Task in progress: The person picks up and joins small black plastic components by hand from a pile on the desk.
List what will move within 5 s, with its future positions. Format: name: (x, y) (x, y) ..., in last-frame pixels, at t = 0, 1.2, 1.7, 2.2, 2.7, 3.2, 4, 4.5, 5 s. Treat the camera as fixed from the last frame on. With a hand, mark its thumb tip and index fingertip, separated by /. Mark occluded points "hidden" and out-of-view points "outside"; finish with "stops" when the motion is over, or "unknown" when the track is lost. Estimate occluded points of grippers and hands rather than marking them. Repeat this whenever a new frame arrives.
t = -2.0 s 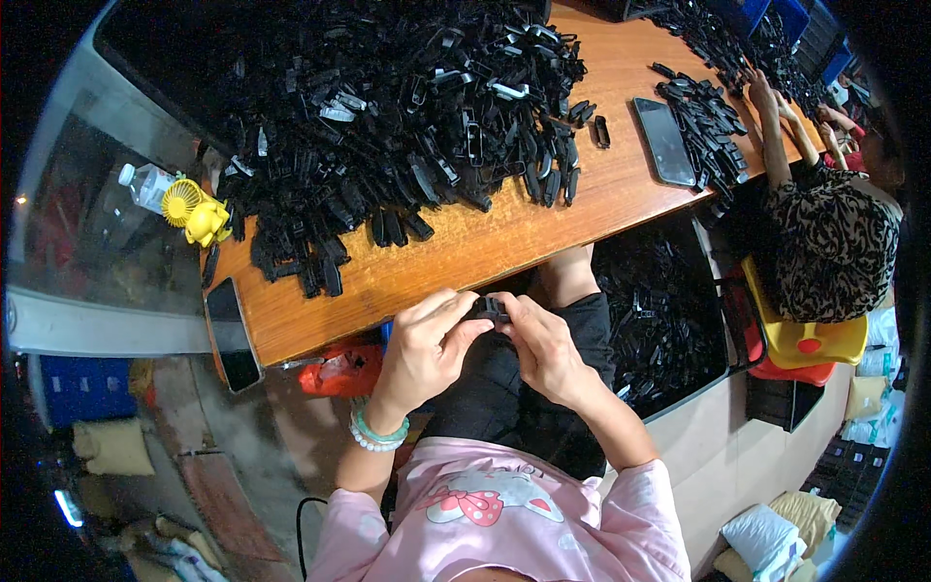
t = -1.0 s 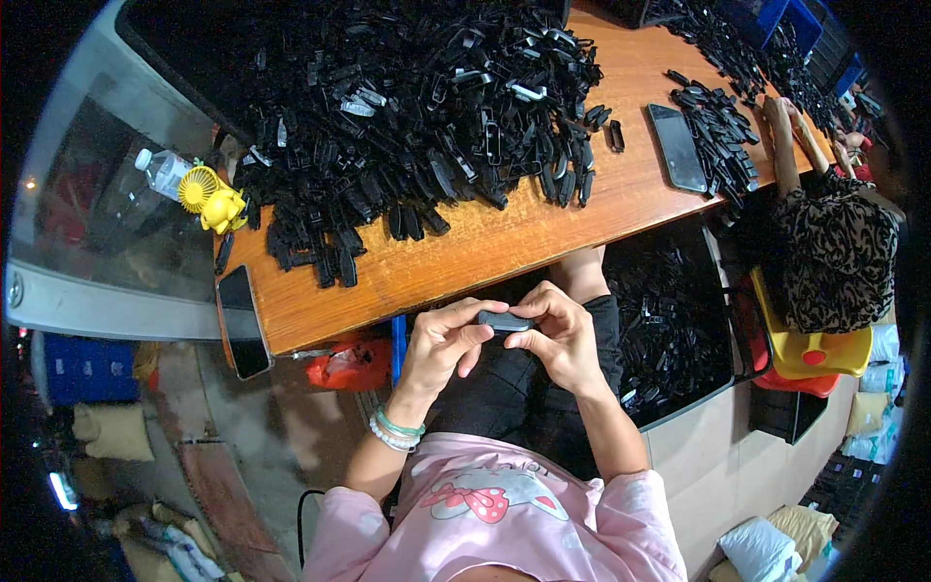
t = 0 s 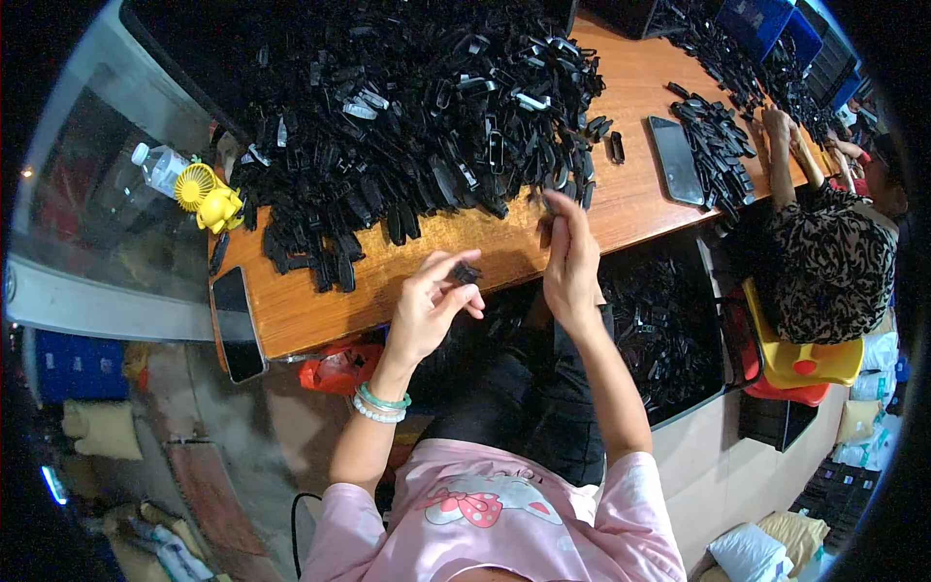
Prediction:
black plastic insert: (464, 274) (514, 265) (493, 308) hidden hidden hidden hidden hidden hidden
black plastic frame: (545, 226) hidden (506, 311) hidden hidden hidden hidden hidden hidden
black plastic insert: hidden hidden hidden (353, 277) (412, 308) (436, 320) (472, 313) (459, 332) (465, 327)
black plastic frame: hidden hidden hidden hidden hidden hidden (529, 277) (483, 331) (474, 328)
left hand: (476, 281)/(474, 248) (509, 289)/(500, 285) (480, 321)/(495, 302) (362, 274)/(343, 267) (423, 313)/(404, 293) (452, 320)/(435, 305) (470, 325)/(475, 297) (459, 345)/(453, 318) (473, 332)/(467, 305)
right hand: (550, 213)/(542, 197) (526, 282)/(520, 250) (503, 319)/(502, 305) (551, 221)/(547, 208) (549, 152)/(561, 127) (578, 161)/(584, 138) (527, 275)/(516, 251) (488, 343)/(473, 310) (483, 345)/(478, 301)

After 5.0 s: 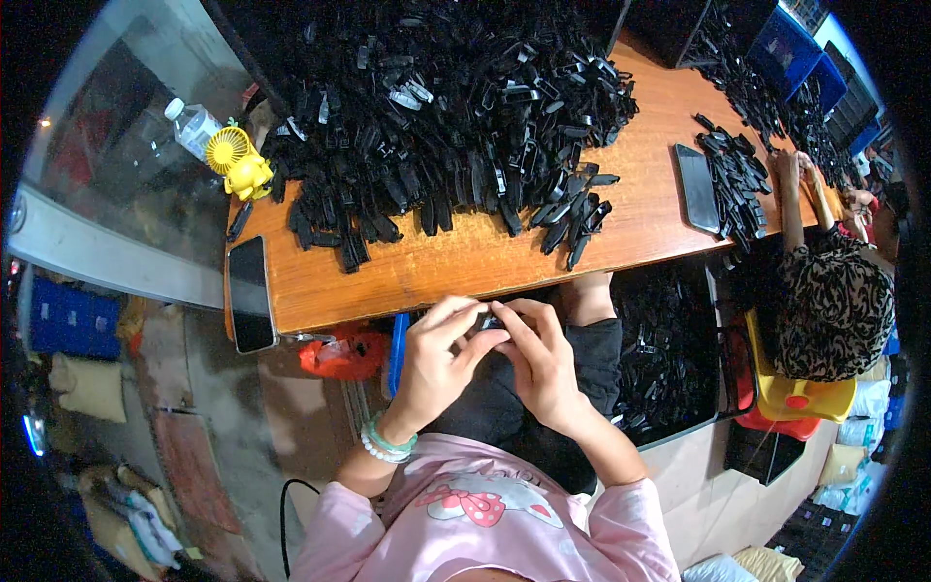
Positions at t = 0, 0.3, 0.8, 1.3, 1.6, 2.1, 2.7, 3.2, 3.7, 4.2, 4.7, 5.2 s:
black plastic insert: (486, 320) (503, 328) hidden hidden hidden hidden hidden hidden hidden hidden hidden hidden
black plastic frame: (495, 322) (512, 330) hidden hidden hidden hidden hidden hidden hidden hidden hidden hidden
black plastic insert: hidden hidden hidden (464, 279) (526, 319) (514, 314) (471, 340) (509, 384) (484, 377) (499, 410) (505, 432) hidden
black plastic frame: hidden hidden (571, 254) (584, 253) (585, 269) hidden hidden (521, 372) (518, 389) (512, 412) (512, 433) hidden
left hand: (495, 325)/(491, 298) (493, 328)/(503, 310) (432, 214)/(421, 214) (469, 284)/(455, 260) (526, 329)/(530, 305) (518, 324)/(517, 298) (474, 339)/(479, 328) (508, 385)/(518, 374) (486, 385)/(494, 369) (498, 417)/(494, 393) (502, 439)/(510, 415) (440, 326)/(440, 308)
right hand: (499, 340)/(502, 296) (505, 341)/(514, 317) (573, 267)/(567, 252) (592, 255)/(590, 233) (579, 270)/(583, 244) (540, 316)/(528, 296) (512, 386)/(508, 361) (530, 367)/(524, 347) (511, 402)/(513, 375) (508, 421)/(512, 395) (503, 442)/(522, 401) (546, 397)/(579, 359)

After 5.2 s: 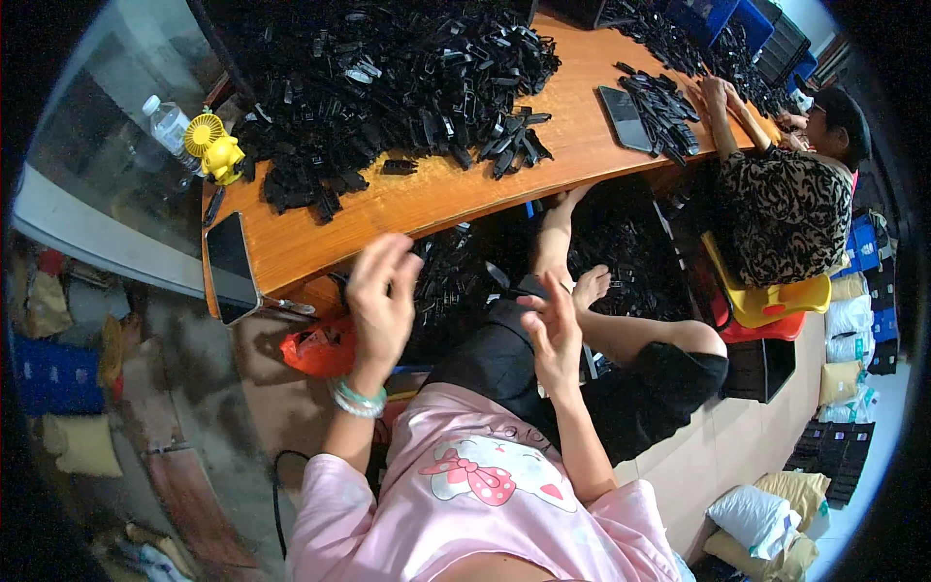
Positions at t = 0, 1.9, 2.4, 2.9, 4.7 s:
left hand: (411, 254)/(409, 238) (348, 212)/(343, 202) unknown

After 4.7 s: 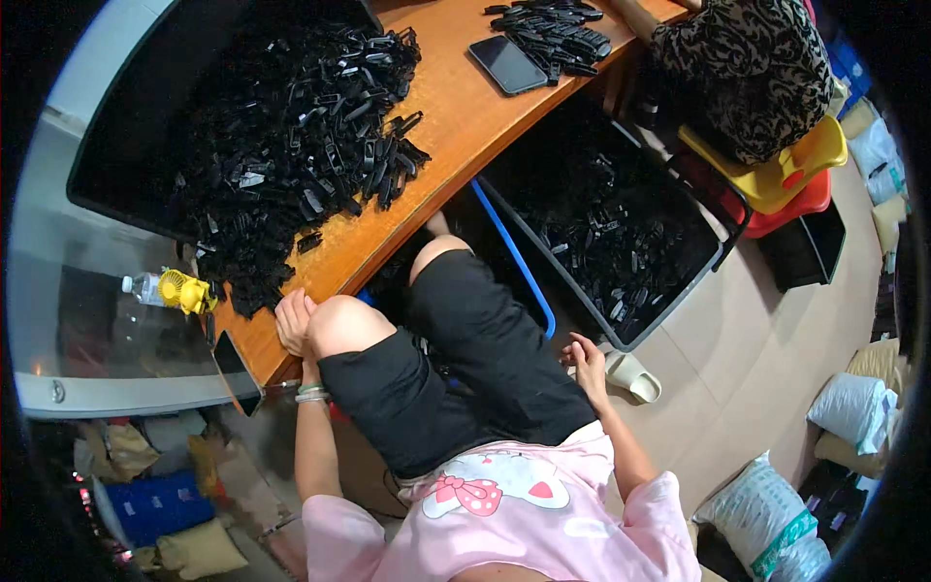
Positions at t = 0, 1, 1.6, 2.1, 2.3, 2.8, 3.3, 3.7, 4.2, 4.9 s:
black plastic insert: hidden hidden (376, 194) (380, 223) (375, 218) (375, 214) (384, 256) hidden hidden hidden
black plastic frame: hidden hidden (430, 143) (386, 203) (387, 209) (381, 210) (392, 251) hidden hidden hidden
black ribbed plastic insert: (308, 242) (308, 242) (308, 242) (308, 242) (308, 242) (308, 242) (308, 242) (314, 248) (342, 242) (348, 259)
black plastic frame: hidden hidden hidden (369, 189) (369, 189) (369, 189) (369, 189) (368, 194) (354, 196) (347, 250)
left hand: (303, 290)/(299, 285) (328, 266)/(324, 262) (398, 211)/(384, 202) (383, 228)/(377, 222) (380, 224)/(363, 212) (376, 213)/(372, 206) (376, 258)/(384, 245) (321, 255)/(308, 243) (363, 252)/(350, 235) (364, 269)/(347, 253)
right hand: (572, 336)/(567, 329) (534, 148)/(530, 153) (434, 153)/(438, 149) (394, 200)/(372, 189) (404, 212)/(376, 191) (404, 228)/(367, 201) (398, 255)/(393, 250) (399, 205)/(379, 188) (382, 207)/(370, 189) (388, 258)/(356, 237)

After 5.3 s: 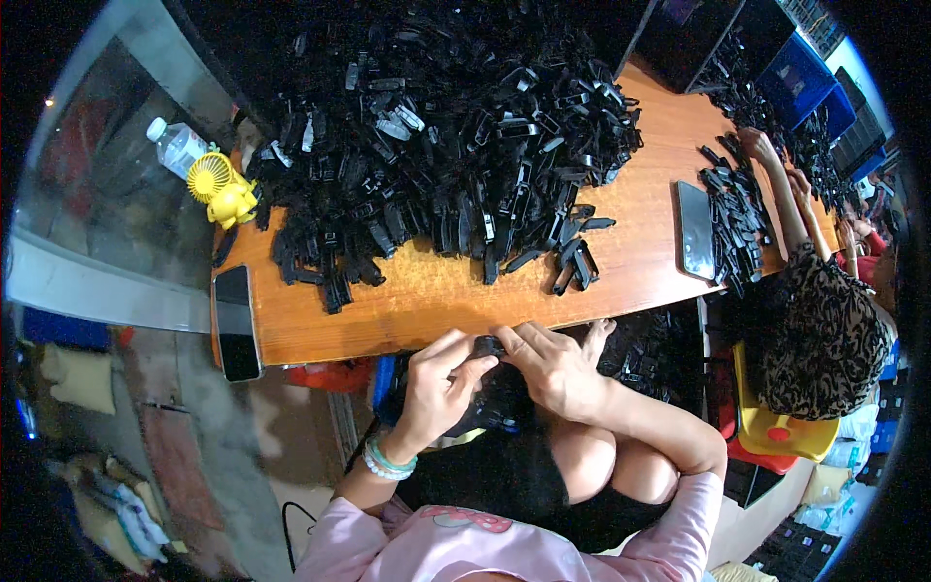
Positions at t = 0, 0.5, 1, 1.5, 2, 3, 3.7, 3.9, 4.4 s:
black plastic insert: hidden hidden hidden hidden (433, 257) (491, 328) (494, 335) (494, 334) (502, 340)
black plastic frame: (522, 260) (522, 260) (522, 260) (526, 267) (530, 274) (510, 301) (512, 334) (508, 332) (515, 336)
left hand: (494, 359)/(485, 344) (474, 368)/(478, 341) (680, 453)/(634, 433) (544, 393)/(538, 380) (445, 245)/(436, 247) (507, 339)/(496, 302) (492, 347)/(488, 314) (493, 346)/(483, 319) (497, 350)/(499, 319)
right hand: (517, 365)/(497, 322) (496, 366)/(495, 338) (510, 337)/(503, 310) (496, 289)/(498, 255) (541, 294)/(537, 263) (514, 311)/(509, 279) (516, 347)/(508, 311) (514, 346)/(509, 312) (511, 354)/(513, 311)

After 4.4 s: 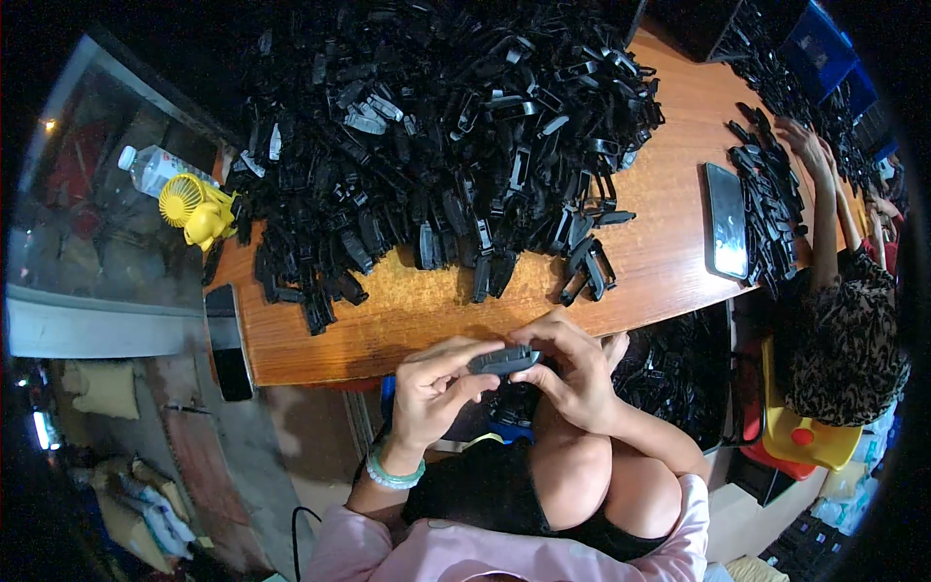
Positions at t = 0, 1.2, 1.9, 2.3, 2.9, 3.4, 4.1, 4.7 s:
black plastic insert: hidden (406, 257) (505, 351) (506, 353) (503, 332) (519, 366) hidden hidden
black plastic frame: (604, 266) (606, 256) (545, 353) (526, 353) (529, 348) (535, 366) hidden hidden
black plastic insert: hidden hidden hidden hidden hidden hidden (465, 292) (510, 339)
black plastic frame: hidden hidden (595, 277) (595, 277) (595, 277) (595, 277) (609, 261) (530, 340)
left hand: (493, 373)/(495, 337) (415, 263)/(405, 264) (508, 362)/(503, 334) (504, 365)/(497, 336) (503, 350)/(493, 320) (509, 381)/(518, 351) (464, 309)/(454, 302) (507, 343)/(501, 316)
right hand: (510, 376)/(511, 327) (612, 266)/(616, 260) (551, 359)/(540, 318) (539, 359)/(520, 322) (525, 358)/(530, 297) (530, 378)/(530, 349) (605, 277)/(614, 273) (541, 356)/(528, 313)

